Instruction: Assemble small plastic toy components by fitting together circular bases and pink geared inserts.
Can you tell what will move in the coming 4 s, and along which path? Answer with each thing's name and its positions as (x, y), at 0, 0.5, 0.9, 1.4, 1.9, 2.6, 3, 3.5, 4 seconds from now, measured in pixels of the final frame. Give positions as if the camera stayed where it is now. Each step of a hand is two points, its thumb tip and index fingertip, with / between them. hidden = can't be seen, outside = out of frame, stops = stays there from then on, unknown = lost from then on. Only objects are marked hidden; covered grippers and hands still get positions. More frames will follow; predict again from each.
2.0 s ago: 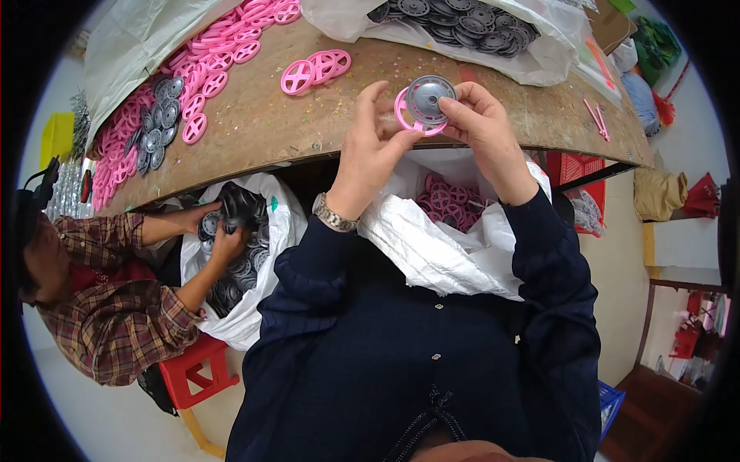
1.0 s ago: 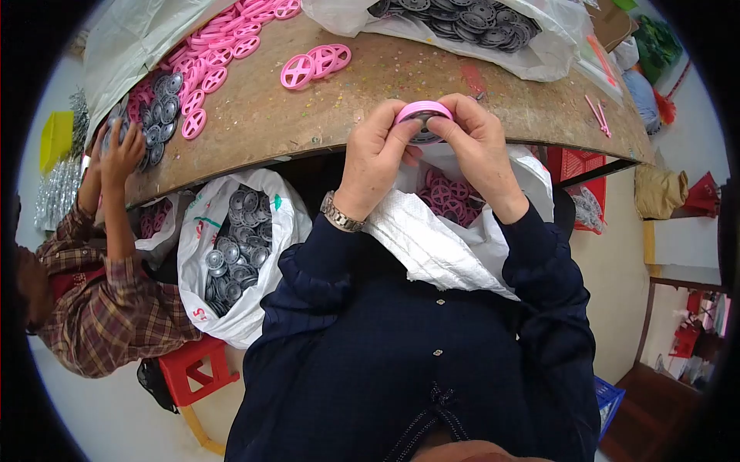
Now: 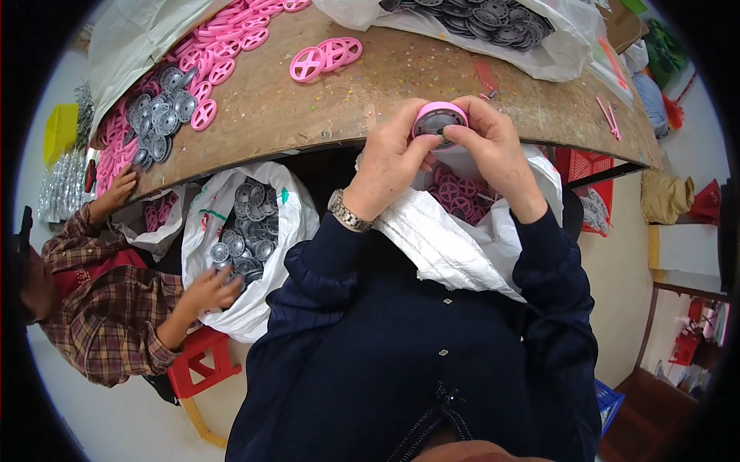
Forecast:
pink spoked wheel: (441, 121) (472, 208) hidden hidden hidden hidden hidden hidden hidden
pink spoked wheel: (306, 65) (311, 60) (326, 64) (417, 94) (394, 82) (393, 84) (394, 81) (412, 91) (428, 103)
gray round disc: hidden hidden hidden hidden hidden hidden (473, 33) (428, 91) (428, 109)
left hand: (437, 139)/(436, 118) (337, 63)/(300, 36) (342, 69)/(302, 37) (424, 119)/(409, 59) (386, 84)/(388, 75) (384, 90)/(386, 78) (386, 86)/(388, 76) (411, 98)/(410, 84) (420, 110)/(422, 93)
right hand: (448, 130)/(440, 114) (489, 193)/(487, 177) (468, 169)/(463, 154) (425, 86)/(421, 83) (484, 34)/(487, 27) (493, 12)/(498, 11) (488, 29)/(485, 32) (444, 92)/(448, 91) (436, 104)/(432, 91)

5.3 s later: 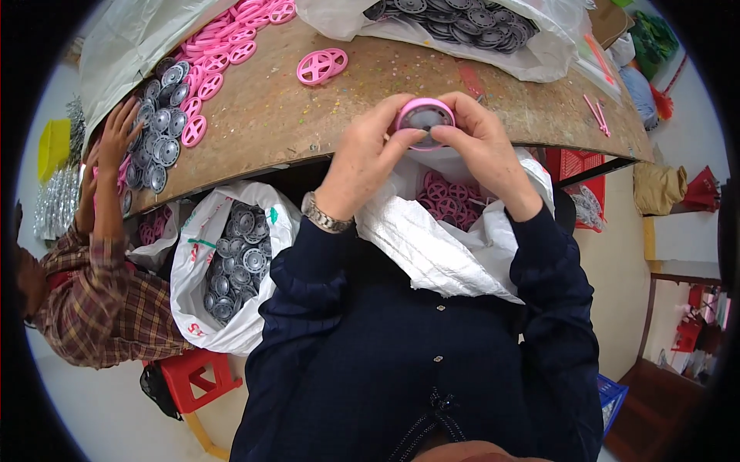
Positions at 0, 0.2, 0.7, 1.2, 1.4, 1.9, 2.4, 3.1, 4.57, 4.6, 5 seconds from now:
pink spoked wheel: (425, 124) (452, 166) hidden hidden hidden hidden hidden hidden hidden hidden hidden
gray round disc: (425, 125) (452, 169) hidden hidden hidden hidden hidden hidden hidden hidden hidden
pink spoked wheel: (314, 67) (314, 67) (316, 68) (385, 102) (388, 108) (382, 100) (394, 111) (411, 116) (432, 123) (433, 123) (462, 184)
gray round disc: hidden hidden hidden hidden hidden (481, 35) (419, 100) (411, 120) (432, 128) (432, 128) (462, 189)
left hand: (414, 132)/(407, 99) (364, 91)/(335, 59) (335, 70)/(300, 48) (395, 121)/(371, 70) (399, 128)/(377, 74) (397, 122)/(368, 67) (408, 135)/(389, 69) (410, 123)/(404, 98) (422, 144)/(418, 104) (424, 144)/(418, 106) (363, 76)/(336, 49)
right hand: (434, 132)/(426, 112) (464, 168)/(455, 149) (475, 141)/(468, 132) (481, 36)/(482, 27) (470, 36)/(472, 24) (477, 23)/(480, 19) (427, 96)/(432, 97) (425, 113)/(420, 94) (427, 131)/(428, 115) (429, 130)/(429, 114) (475, 180)/(471, 166)

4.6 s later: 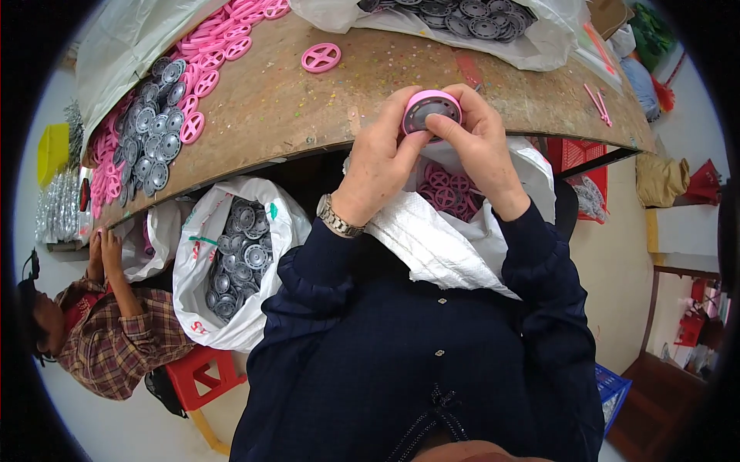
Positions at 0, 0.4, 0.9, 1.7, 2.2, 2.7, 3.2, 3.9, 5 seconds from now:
pink spoked wheel: (432, 112) (464, 174) hidden hidden hidden hidden hidden hidden hidden
gray round disc: (432, 117) (464, 179) hidden hidden hidden hidden hidden hidden hidden
pink spoked wheel: (321, 57) (321, 57) (333, 62) (378, 92) (383, 90) (394, 95) (407, 91) (409, 105) (413, 111)
gray round disc: hidden hidden hidden (460, 26) (461, 12) (408, 75) (408, 96) (409, 111) (414, 117)
left hand: (424, 133)/(418, 95) (362, 67)/(334, 40) (351, 67)/(326, 38) (394, 111)/(365, 51) (395, 111)/(357, 48) (408, 115)/(370, 45) (370, 78)/(408, 71) (397, 100)/(411, 99) (409, 108)/(409, 101)
right hand: (429, 119)/(429, 103) (477, 170)/(473, 156) (485, 81)/(482, 75) (454, 33)/(462, 15) (463, 11)/(468, 12) (424, 66)/(425, 72) (426, 84)/(425, 86) (425, 102)/(421, 83) (428, 119)/(423, 114)

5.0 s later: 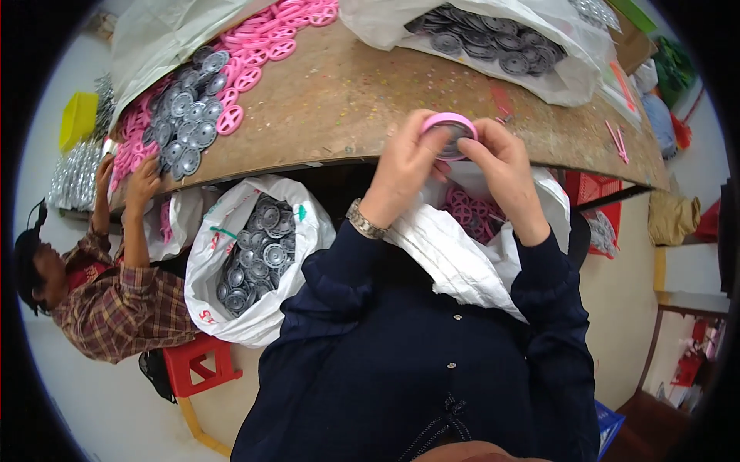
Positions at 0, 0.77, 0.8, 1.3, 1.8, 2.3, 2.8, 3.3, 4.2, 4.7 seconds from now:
pink spoked wheel: (449, 134) (475, 203) (473, 209) hidden hidden hidden hidden hidden hidden hidden
gray round disc: (449, 140) (475, 208) (473, 213) hidden hidden hidden hidden hidden hidden hidden
bunch of pink spoked wheels: (268, 29) (268, 29) (268, 29) (268, 29) (270, 26) (272, 27) (288, 32) (326, 47) (323, 47) (319, 46)
left hand: (446, 131)/(445, 125) (386, 108)/(369, 76) (372, 96)/(354, 67) (275, 39)/(248, 36) (268, 26)/(232, 19) (262, 8)/(245, 4) (287, 15)/(275, 18) (321, 33)/(340, 19) (183, 134)/(180, 115) outside
right hand: (461, 144)/(456, 138) (494, 204)/(492, 192) (494, 206)/(493, 193) (470, 218)/(469, 205) (455, 228)/(451, 213) (467, 240)/(466, 224) (453, 230)/(452, 214) unknown

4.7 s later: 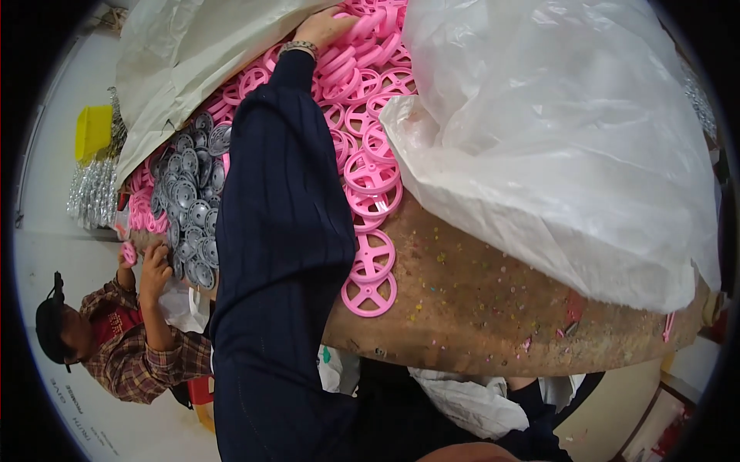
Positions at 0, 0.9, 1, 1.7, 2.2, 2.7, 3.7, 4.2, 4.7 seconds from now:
bunch of pink spoked wheels: (361, 87) (366, 146) (363, 150) (347, 161) stops
pink spoked wheel: (369, 291) (369, 291) (369, 291) (369, 291) (342, 321) (322, 334) (301, 364) (438, 401) (450, 352)
left hand: (344, 18)/(341, 10) (371, 98)/(377, 72) (367, 106)/(375, 78) (361, 328)/(311, 286) (375, 309)/(321, 288) (355, 322)/(314, 301) (301, 341)/(295, 331) (415, 382)/(426, 365) (445, 343)/(451, 318)

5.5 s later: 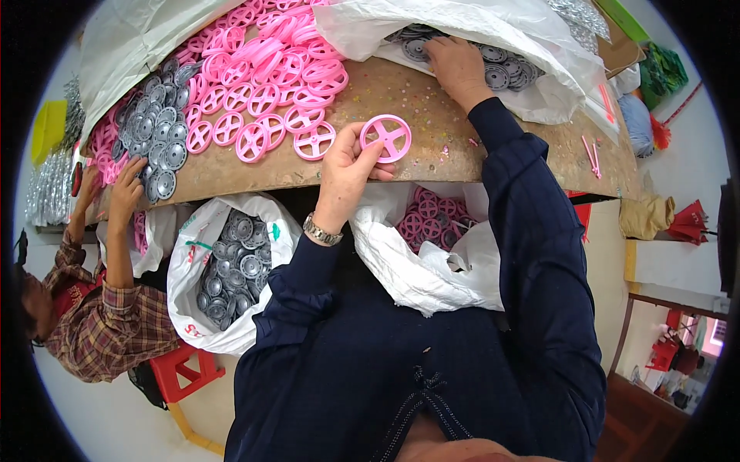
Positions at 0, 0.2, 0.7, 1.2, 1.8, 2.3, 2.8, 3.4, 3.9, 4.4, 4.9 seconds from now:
pink spoked wheel: (385, 139) (383, 139) (382, 130) (396, 134) (423, 159) (429, 166) (433, 169) (461, 206) hidden hidden hidden
gray round disc: (417, 50) (413, 49) (429, 47) (408, 137) (424, 165) (429, 170) (433, 173) (460, 211) hidden hidden hidden
pink spoked wheel: (314, 140) (314, 140) (314, 140) (314, 140) (314, 140) (314, 140) (314, 140) (314, 140) (335, 144) (408, 149) (381, 137)
left hand: (377, 141)/(379, 131) (377, 141)/(378, 131) (375, 134)/(374, 126) (391, 141)/(391, 130) (413, 169)/(416, 153) (421, 176)/(421, 158) (423, 185)/(424, 154) (350, 164)/(339, 141) (334, 160)/(328, 154) (397, 161)/(387, 134) (371, 138)/(377, 118)
right hand: (430, 58)/(425, 45) (420, 59)/(417, 43) (436, 45)/(441, 37) (422, 133)/(429, 135) (435, 159)/(427, 147) (437, 161)/(433, 156) (435, 177)/(433, 161) (471, 210)/(463, 188) (468, 189)/(460, 172) (419, 142)/(415, 131) (504, 94)/(490, 68)

